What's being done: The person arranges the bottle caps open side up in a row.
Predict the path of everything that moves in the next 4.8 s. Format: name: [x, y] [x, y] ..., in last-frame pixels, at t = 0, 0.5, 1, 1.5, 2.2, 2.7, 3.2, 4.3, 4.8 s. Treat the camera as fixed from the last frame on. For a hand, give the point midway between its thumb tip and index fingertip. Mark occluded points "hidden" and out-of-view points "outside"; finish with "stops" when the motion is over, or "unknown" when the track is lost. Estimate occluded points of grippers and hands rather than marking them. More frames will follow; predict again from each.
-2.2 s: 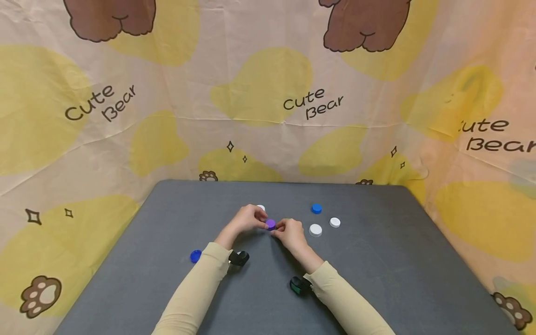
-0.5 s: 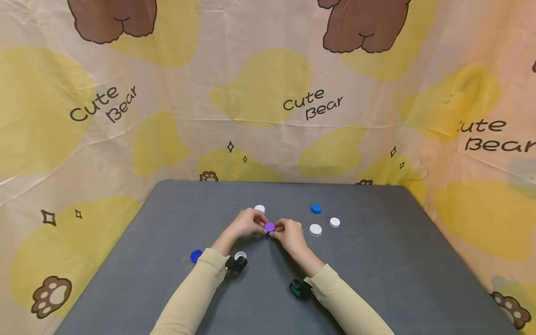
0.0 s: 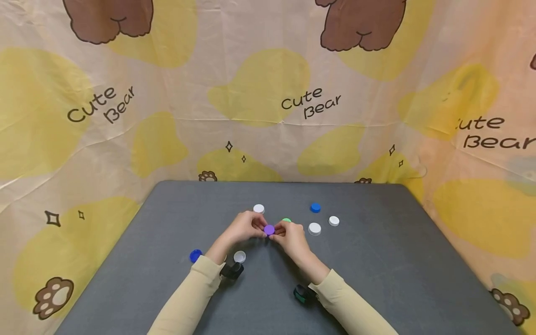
purple bottle cap: [269, 230] [268, 236] [268, 242] [267, 244] [267, 241] [267, 243] [267, 246] [264, 246] [262, 245]
left hand: [264, 233] [263, 239] [262, 245] [262, 247] [260, 244] [261, 245] [263, 243] [260, 247] [258, 247]
right hand: [267, 234] [266, 240] [266, 246] [264, 248] [264, 243] [265, 244] [266, 245] [262, 246] [260, 250]

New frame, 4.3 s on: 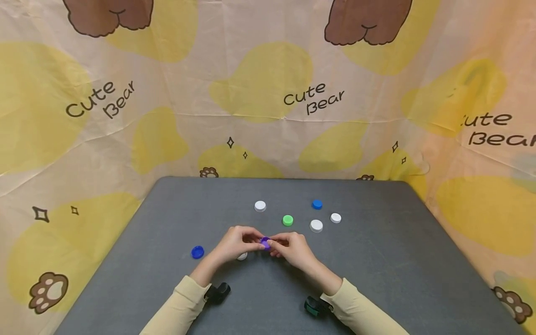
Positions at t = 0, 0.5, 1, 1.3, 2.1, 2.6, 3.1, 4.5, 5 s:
purple bottle cap: [265, 244] [264, 243] [264, 246] [262, 247] [261, 252] stops
left hand: [262, 244] [260, 245] [260, 246] [258, 249] [257, 253] [257, 256] [257, 256] [250, 212] [252, 207]
right hand: [264, 244] [262, 248] [262, 249] [260, 250] [260, 255] [261, 257] [260, 257] [266, 210] [263, 207]

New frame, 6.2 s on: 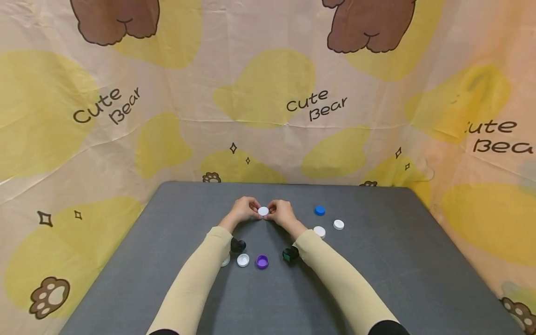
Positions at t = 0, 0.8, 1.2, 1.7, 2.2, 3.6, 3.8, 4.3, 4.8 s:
white bottle cap with clear rim: [263, 211] [263, 208] [265, 211] [266, 218] [269, 230] [282, 249] stops
left hand: [258, 213] [259, 209] [260, 213] [261, 221] [263, 233] [276, 252] [278, 251] stops
right hand: [262, 213] [263, 210] [264, 213] [265, 221] [268, 233] [280, 251] [282, 250] [283, 248] [286, 249]

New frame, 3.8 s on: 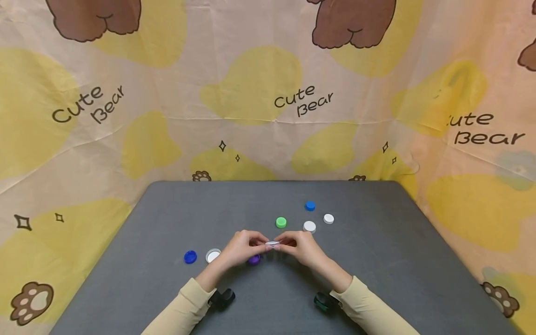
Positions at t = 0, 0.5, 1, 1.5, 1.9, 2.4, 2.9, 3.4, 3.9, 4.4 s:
white bottle cap with clear rim: [272, 245] [273, 243] [275, 244] [275, 245] [273, 243] [275, 246] [276, 248] [275, 254] [273, 257] [274, 258]
left hand: [268, 247] [266, 245] [270, 245] [271, 246] [270, 247] [270, 250] [271, 251] [271, 257] [268, 260] [268, 260]
right hand: [272, 246] [273, 244] [276, 245] [275, 245] [273, 247] [274, 249] [275, 252] [274, 258] stops

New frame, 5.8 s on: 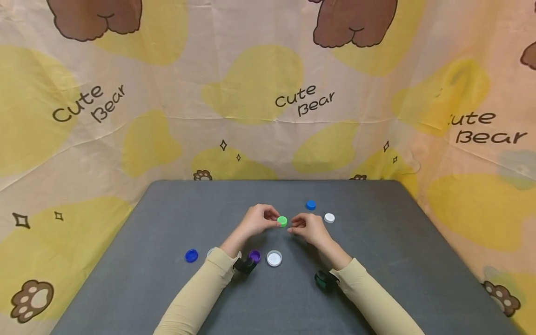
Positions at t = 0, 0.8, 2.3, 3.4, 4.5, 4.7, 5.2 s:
green bottle cap: [282, 221] [281, 222] [283, 225] [290, 243] [295, 247] stops
left hand: [276, 222] [276, 223] [280, 228] [288, 247] [292, 251] stops
right hand: [286, 227] [280, 226] [281, 229] [288, 248] [292, 250] [294, 250] [296, 249]

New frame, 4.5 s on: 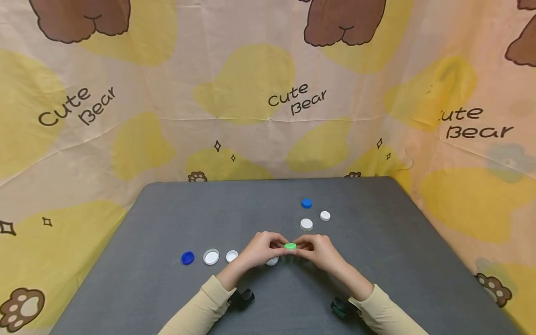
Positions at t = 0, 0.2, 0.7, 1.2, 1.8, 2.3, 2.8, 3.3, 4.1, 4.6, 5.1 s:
left hand: [288, 250] [289, 250] [290, 248] [290, 248] [291, 249] [291, 250] [290, 254] [290, 257] [288, 259] [289, 247] [296, 230]
right hand: [288, 250] [289, 249] [292, 248] [293, 247] [293, 248] [291, 251] [291, 254] [292, 257] [292, 259] [300, 249] [311, 234]

